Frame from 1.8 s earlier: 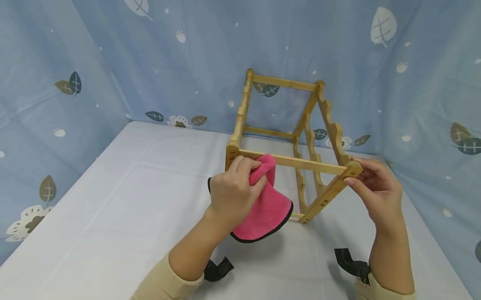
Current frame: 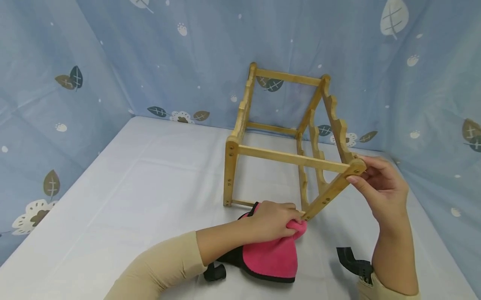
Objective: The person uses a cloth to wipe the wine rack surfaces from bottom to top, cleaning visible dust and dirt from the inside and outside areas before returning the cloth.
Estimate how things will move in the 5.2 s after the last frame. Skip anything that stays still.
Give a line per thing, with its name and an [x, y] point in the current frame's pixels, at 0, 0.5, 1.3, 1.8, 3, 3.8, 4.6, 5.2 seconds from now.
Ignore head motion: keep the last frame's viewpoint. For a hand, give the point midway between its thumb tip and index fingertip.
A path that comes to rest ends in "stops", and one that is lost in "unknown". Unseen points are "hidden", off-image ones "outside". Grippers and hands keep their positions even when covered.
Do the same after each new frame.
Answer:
pink cloth with black trim: [269, 248] [275, 243] [265, 241] [246, 241] [211, 236] [210, 228] [186, 231] [185, 232]
wooden wine rack: [290, 140] [290, 140] [290, 140] [290, 140] [289, 142] [279, 151] [271, 149] [273, 148]
left hand: [298, 231] [297, 221] [285, 219] [258, 213] [219, 204] [214, 196] [192, 199] [191, 201]
right hand: [355, 171] [355, 171] [354, 170] [353, 169] [354, 176] [311, 201] [332, 153] [370, 117]

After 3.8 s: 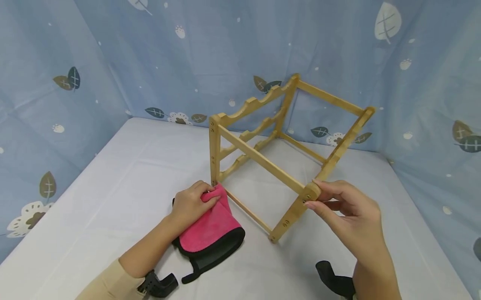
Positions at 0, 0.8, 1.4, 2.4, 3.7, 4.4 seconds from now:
pink cloth with black trim: [210, 228] [185, 232] [183, 233] [183, 233] [157, 208] [155, 210]
wooden wine rack: [280, 151] [272, 148] [272, 148] [287, 149] [287, 139] [287, 139]
left hand: [214, 196] [192, 200] [191, 201] [189, 201] [180, 184] unknown
right hand: [312, 198] [332, 152] [366, 118] [374, 136] [359, 142] unknown

